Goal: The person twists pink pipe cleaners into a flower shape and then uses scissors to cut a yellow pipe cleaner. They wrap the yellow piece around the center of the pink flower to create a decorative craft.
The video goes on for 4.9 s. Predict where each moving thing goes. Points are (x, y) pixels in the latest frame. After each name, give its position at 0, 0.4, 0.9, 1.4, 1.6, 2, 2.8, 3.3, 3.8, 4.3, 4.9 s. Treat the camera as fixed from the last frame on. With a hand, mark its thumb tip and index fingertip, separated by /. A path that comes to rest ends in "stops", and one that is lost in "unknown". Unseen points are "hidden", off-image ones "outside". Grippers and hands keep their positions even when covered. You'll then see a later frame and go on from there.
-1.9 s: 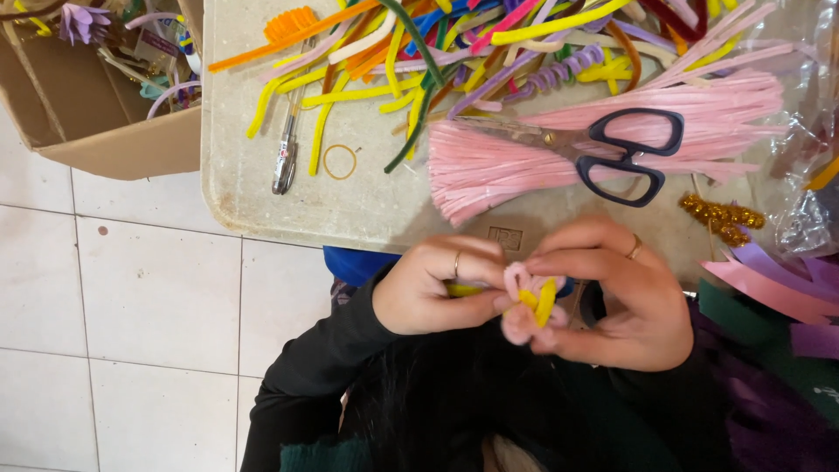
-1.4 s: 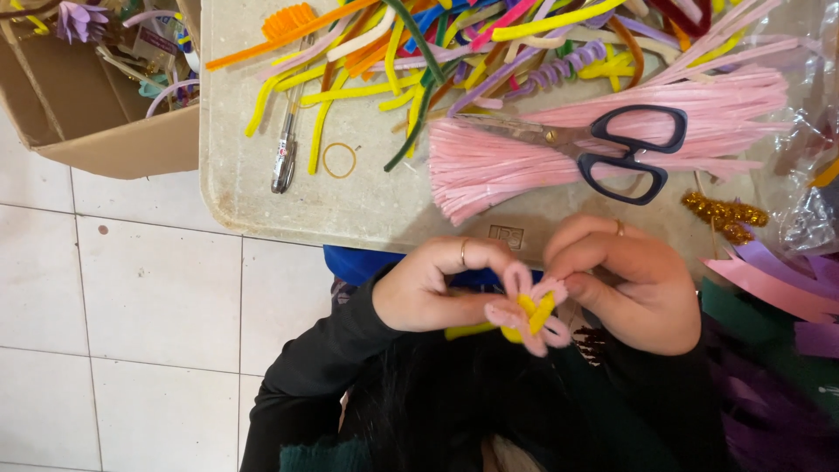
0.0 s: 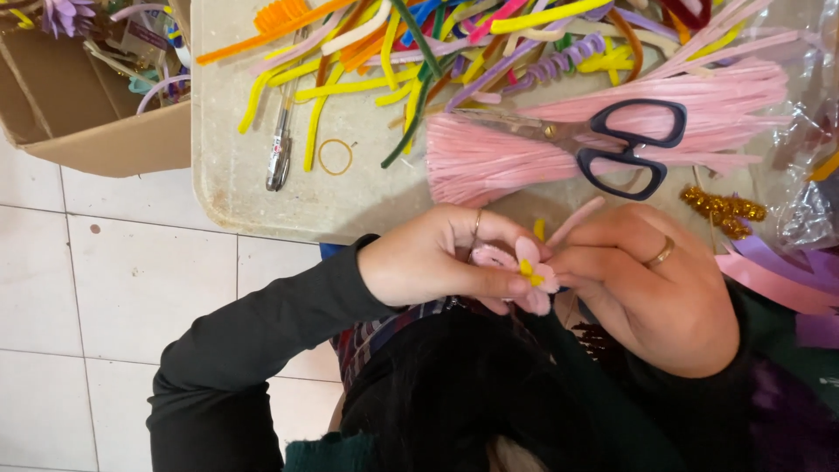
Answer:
pink pipe cleaner flower with yellow center: (526, 275) (532, 283) (536, 303) (529, 318) (524, 315) (524, 311) (529, 300) (555, 304) (563, 282) (554, 291) (551, 316)
left hand: (525, 286)/(537, 274) (524, 297)/(548, 262) (521, 317)/(546, 294) (517, 333)/(541, 323) (516, 325)/(540, 320) (522, 321)/(546, 314) (526, 301)/(541, 298) (514, 311)/(548, 270) (517, 297)/(552, 242) (553, 303)/(570, 296) (546, 312)/(566, 315)
right hand: (558, 271)/(544, 261) (567, 285)/(561, 274) (577, 281)/(573, 283) (597, 263)/(595, 259) (579, 269)/(564, 258) (554, 298)/(546, 290) (563, 282)/(545, 284) (579, 270)/(571, 277) (577, 254)/(566, 250) (567, 257)/(559, 251) (578, 267)/(574, 268)

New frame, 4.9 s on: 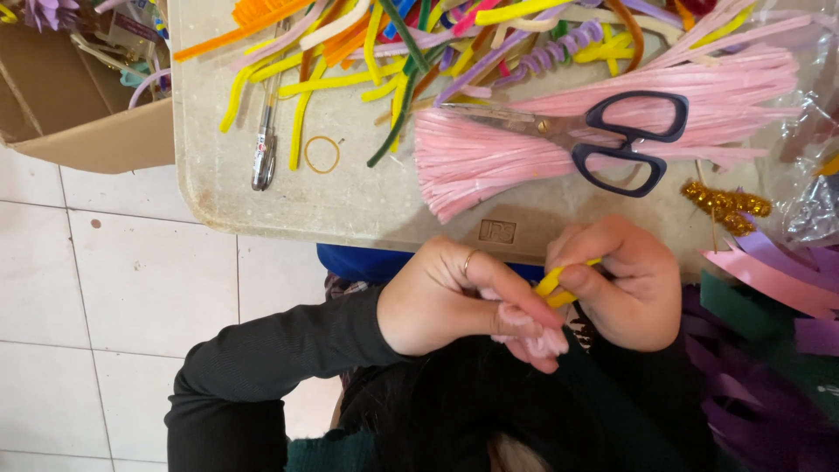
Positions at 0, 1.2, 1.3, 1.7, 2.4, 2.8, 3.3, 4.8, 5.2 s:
pink pipe cleaner flower with yellow center: (537, 325) (505, 338) (505, 313) (503, 244) (498, 225) (502, 211) (510, 219) (556, 233) (539, 247)
left hand: (531, 322)/(553, 324) (494, 350)/(513, 350) (498, 326)/(527, 315) (494, 253)/(521, 212) (489, 235)/(497, 207) (496, 222)/(500, 200) (480, 248)/(496, 199) (558, 272)/(562, 239) (539, 263)/(547, 254)
right hand: (567, 273)/(563, 274) (539, 269)/(539, 270) (528, 249)/(520, 248) (516, 269)/(539, 226) (520, 216)/(515, 217) (516, 210)/(524, 208) (530, 205)/(529, 203) (542, 226)/(546, 185) (552, 234)/(536, 211)

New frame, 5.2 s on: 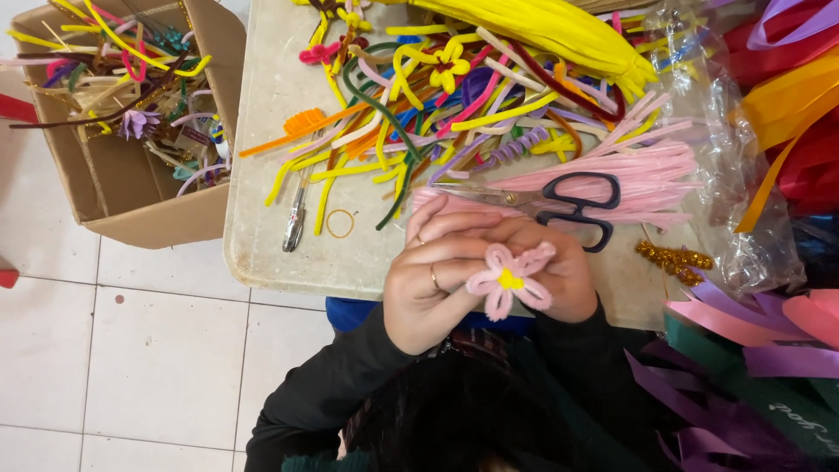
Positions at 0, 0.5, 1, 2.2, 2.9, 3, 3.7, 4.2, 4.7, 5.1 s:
pink pipe cleaner flower with yellow center: (510, 279) (502, 288) (495, 281) (456, 241) (473, 259) (470, 251) (498, 269) (488, 240) (496, 246) (469, 230)
left hand: (503, 280)/(510, 276) (491, 289)/(497, 285) (478, 271)/(483, 270) (460, 256)/(453, 245) (478, 266)/(477, 253) (476, 259)/(472, 245) (488, 271)/(485, 255) (471, 250)/(470, 245) (488, 263)/(483, 245) (475, 251)/(470, 241)
right hand: (523, 275)/(511, 259) (481, 297)/(499, 286) (489, 270)/(503, 256) (473, 238)/(483, 245) (467, 253)/(490, 249) (466, 252)/(485, 252) (503, 267)/(506, 265) (494, 246)/(503, 241) (494, 246)/(507, 246) (477, 243)/(480, 248)

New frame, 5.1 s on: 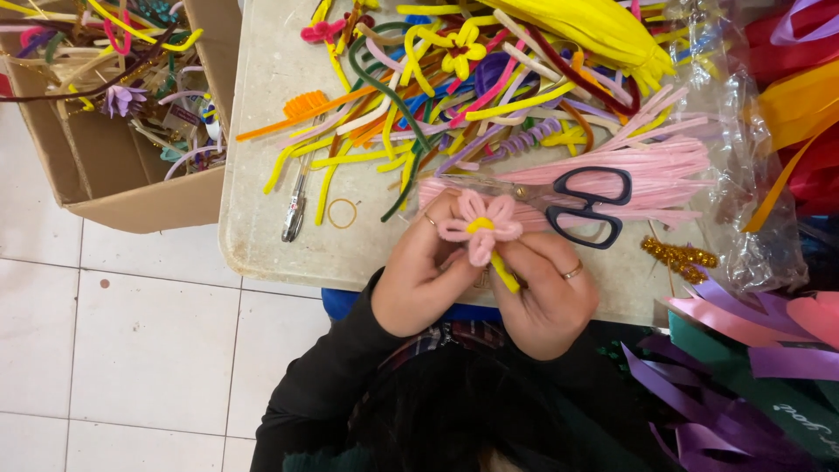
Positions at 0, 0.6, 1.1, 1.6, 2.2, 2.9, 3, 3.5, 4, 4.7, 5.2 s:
pink pipe cleaner flower with yellow center: (481, 227) (477, 228) (488, 254) (479, 241) (493, 258) (504, 261) (501, 255) (495, 256) (501, 256) (516, 248) (530, 243)
left hand: (487, 249)/(482, 239) (495, 247)/(482, 222) (491, 251)/(479, 252) (476, 242)/(477, 239) (479, 255)/(479, 253) (485, 250)/(495, 236) (484, 248)/(486, 221) (471, 240)/(482, 238) (480, 243)/(490, 237) (490, 243)/(487, 198) (483, 255)/(488, 248)
right hand: (488, 240)/(491, 246) (492, 249)/(495, 243) (526, 237)/(521, 242) (491, 253)/(491, 255) (482, 262)/(495, 267) (521, 240)/(517, 248) (519, 241)/(515, 245) (519, 245)/(510, 244) (504, 235)/(514, 230) (483, 247)/(494, 247) (530, 229)/(544, 225)

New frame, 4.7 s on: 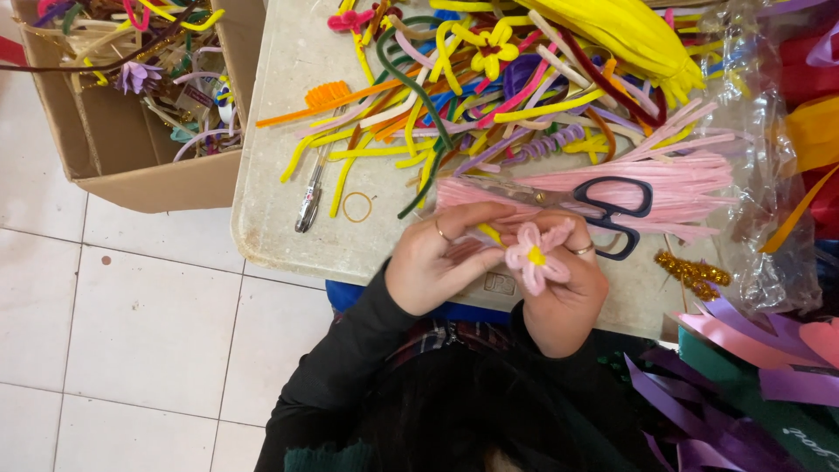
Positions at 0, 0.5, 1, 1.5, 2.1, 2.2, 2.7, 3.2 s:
pink pipe cleaner flower with yellow center: (536, 256) (548, 251) (535, 235) (562, 184) (617, 165) (630, 152) (642, 149) (648, 164)
left hand: (511, 250)/(512, 204) (503, 262)/(508, 254) (528, 235)/(499, 243) (523, 198)/(533, 167) (565, 178)/(571, 159) (577, 163)/(583, 151) (610, 166)/(608, 155) (610, 158)/(618, 151)
right hand: (502, 253)/(513, 253) (547, 236)/(562, 234) (522, 236)/(527, 229) (546, 181)/(543, 188) (599, 157)/(599, 155) (619, 140)/(613, 130) (611, 133)/(628, 129) (605, 151)/(616, 155)

